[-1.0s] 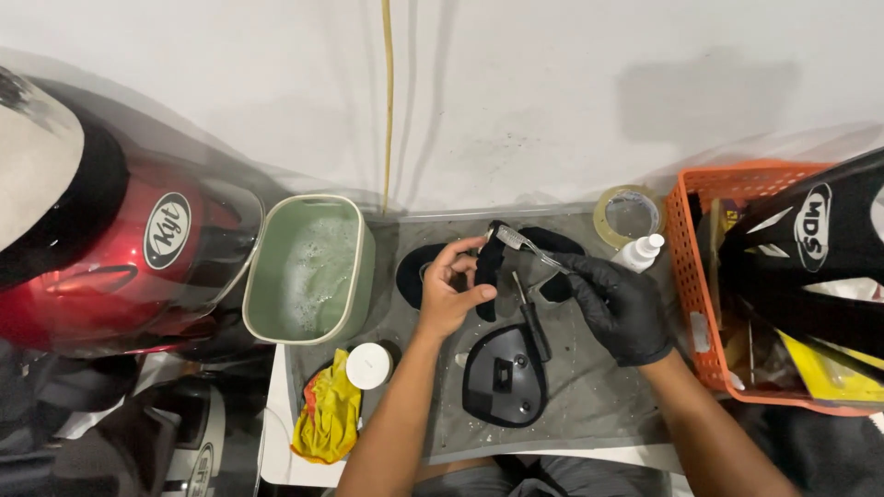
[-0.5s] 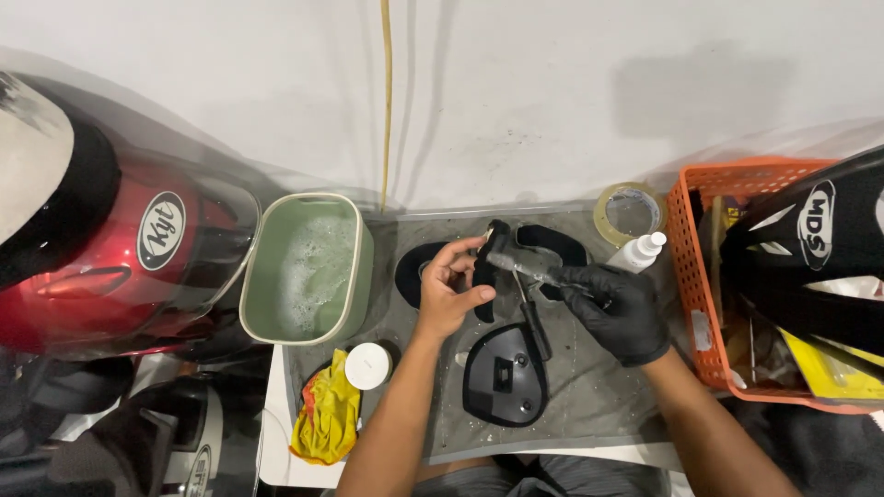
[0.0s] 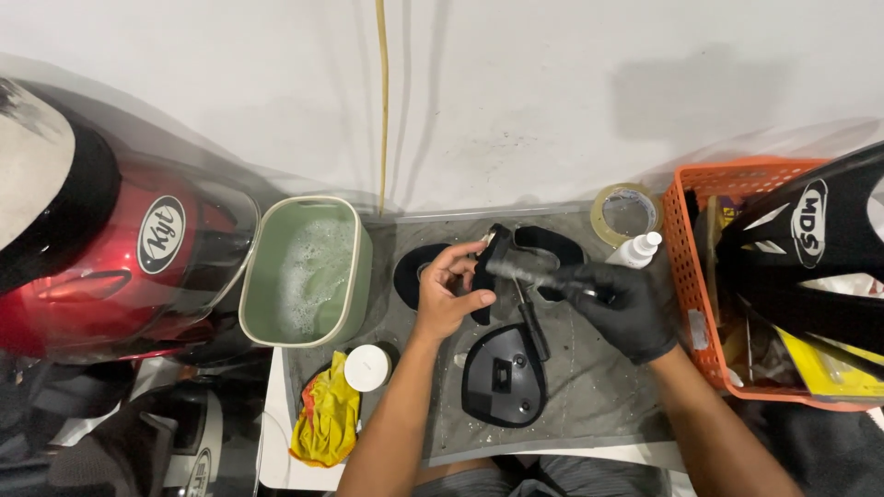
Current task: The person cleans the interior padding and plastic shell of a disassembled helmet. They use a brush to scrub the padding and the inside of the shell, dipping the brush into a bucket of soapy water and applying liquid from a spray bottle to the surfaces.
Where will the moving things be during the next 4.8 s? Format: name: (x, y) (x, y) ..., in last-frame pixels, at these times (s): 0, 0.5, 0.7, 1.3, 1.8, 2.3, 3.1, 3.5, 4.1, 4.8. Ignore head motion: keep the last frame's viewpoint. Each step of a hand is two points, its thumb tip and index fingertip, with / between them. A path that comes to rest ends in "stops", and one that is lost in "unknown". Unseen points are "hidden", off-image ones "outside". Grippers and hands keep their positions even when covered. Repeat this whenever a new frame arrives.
clear-handled toothbrush: (541, 279) (545, 277) (534, 286) (531, 265) (520, 292) (514, 315) (523, 284) (518, 303) (526, 295) (512, 281)
black plastic helmet cheek pad shell: (486, 272) (487, 273) (487, 272) (478, 281) (475, 280) (476, 281) (432, 254) (439, 256) (445, 256) (469, 258)
left hand: (496, 296)/(479, 245) (497, 297)/(482, 247) (495, 294)/(482, 245) (466, 254)/(477, 240) (458, 256)/(466, 250) (466, 256)/(471, 250) (387, 243)/(404, 230) (391, 253)/(413, 235) (404, 260)/(425, 235) (449, 262)/(439, 243)
right hand: (565, 287)/(570, 261) (565, 286)/(564, 266) (556, 294)/(554, 278) (558, 282)/(556, 264) (546, 299)/(541, 285) (533, 327)/(532, 305) (541, 298)/(540, 282) (534, 310)/(538, 301) (537, 307)/(535, 296) (536, 296)/(527, 278)

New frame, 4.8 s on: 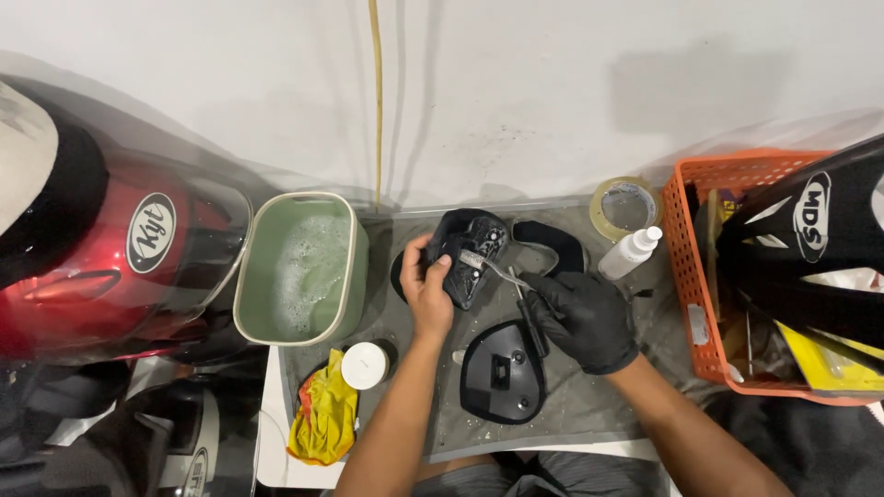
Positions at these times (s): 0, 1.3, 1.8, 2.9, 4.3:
clear-handled toothbrush: (510, 277) (523, 286) (514, 282) (514, 284) (539, 291)
left hand: (447, 259)/(436, 240) (446, 253)/(447, 245) (446, 251)/(449, 241) (453, 250)/(442, 235) (458, 252)/(456, 240)
right hand: (535, 293)/(525, 275) (537, 294)/(527, 272) (538, 298)/(535, 289) (537, 306)/(533, 299) (564, 307)/(547, 304)

